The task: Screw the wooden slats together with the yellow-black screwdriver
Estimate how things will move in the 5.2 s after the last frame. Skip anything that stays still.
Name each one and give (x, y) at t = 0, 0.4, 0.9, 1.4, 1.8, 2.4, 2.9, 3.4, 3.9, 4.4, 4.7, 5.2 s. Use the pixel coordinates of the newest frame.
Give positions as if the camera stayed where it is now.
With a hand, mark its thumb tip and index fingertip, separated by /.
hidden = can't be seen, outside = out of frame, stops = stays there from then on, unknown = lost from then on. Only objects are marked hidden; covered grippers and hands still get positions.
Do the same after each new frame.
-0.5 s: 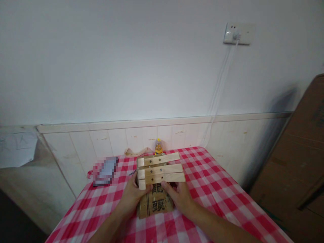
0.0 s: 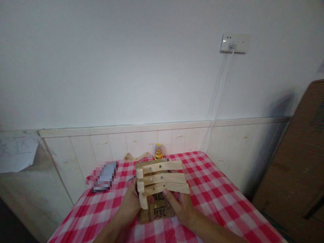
right hand: (165, 188)/(162, 175) (165, 183)/(163, 176) (167, 181)/(166, 175) (165, 183)/(162, 175) (165, 181)/(161, 173) (164, 183)/(166, 184) (165, 185)/(163, 183) (166, 193)/(164, 190) (165, 191)/(160, 186) (165, 187)/(162, 183) (165, 185)/(162, 184) (165, 184)/(161, 177)

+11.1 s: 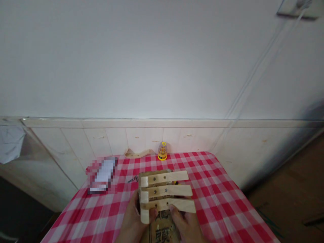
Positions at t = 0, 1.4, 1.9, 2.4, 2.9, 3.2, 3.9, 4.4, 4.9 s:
cardboard block with two wooden slats attached: (158, 209) (157, 209) (157, 209) (155, 207) (155, 207) (155, 207) (155, 208) (154, 208) (155, 230)
hook-shaped wooden slat: (167, 204) (165, 204) (165, 204) (165, 204) (165, 203) (164, 203) (164, 203) (162, 199) (166, 216)
left hand: (159, 210)/(151, 188) (157, 207)/(150, 189) (158, 208)/(150, 189) (157, 208)/(151, 188) (157, 207)/(149, 189) (157, 207)/(149, 188) (157, 207)/(149, 190) (154, 204)/(151, 188) (158, 218)/(157, 198)
right hand: (172, 202)/(166, 190) (171, 203)/(167, 186) (169, 202)/(166, 186) (169, 203)/(165, 188) (167, 203)/(165, 188) (167, 203)/(165, 188) (167, 202)/(165, 190) (165, 204)/(164, 194) (177, 219)/(170, 216)

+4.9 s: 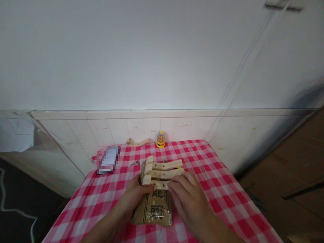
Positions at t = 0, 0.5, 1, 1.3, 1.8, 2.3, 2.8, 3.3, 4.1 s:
cardboard block with two wooden slats attached: (154, 191) (153, 199) stops
hook-shaped wooden slat: (163, 185) (163, 191) (160, 193) stops
left hand: (157, 186)/(156, 175) (157, 195)/(159, 182) (148, 194)/(144, 182) (145, 193)/(144, 187) (144, 194)/(145, 188) (149, 190)/(143, 188) stops
right hand: (172, 184)/(166, 183) (157, 199)/(154, 193) (154, 201)/(151, 195) (155, 204)/(151, 194) (155, 203)/(150, 194) (155, 203)/(149, 194) (180, 194)/(178, 184) (179, 195)/(181, 181) (177, 192)/(176, 184)

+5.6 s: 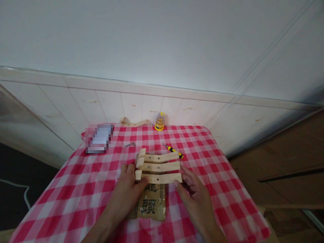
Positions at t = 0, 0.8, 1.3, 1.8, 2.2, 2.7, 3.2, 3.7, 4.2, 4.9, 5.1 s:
small metal screw: hidden hidden hidden hidden hidden hidden hidden hidden (143, 135) (186, 178) (189, 195)

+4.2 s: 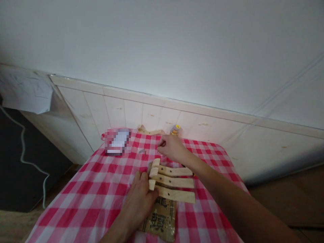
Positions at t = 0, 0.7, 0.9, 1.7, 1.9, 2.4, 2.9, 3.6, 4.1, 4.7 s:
small metal screw: (158, 146) (201, 199) (204, 221) outside (171, 242) (180, 224) (177, 195) hidden hidden hidden
right hand: (161, 149)/(158, 151) (213, 199)/(207, 200) (212, 221)/(207, 221) (176, 240)/(174, 242) (176, 240)/(174, 242) (192, 226)/(181, 221) (182, 196)/(176, 201) (172, 191)/(170, 200) stops

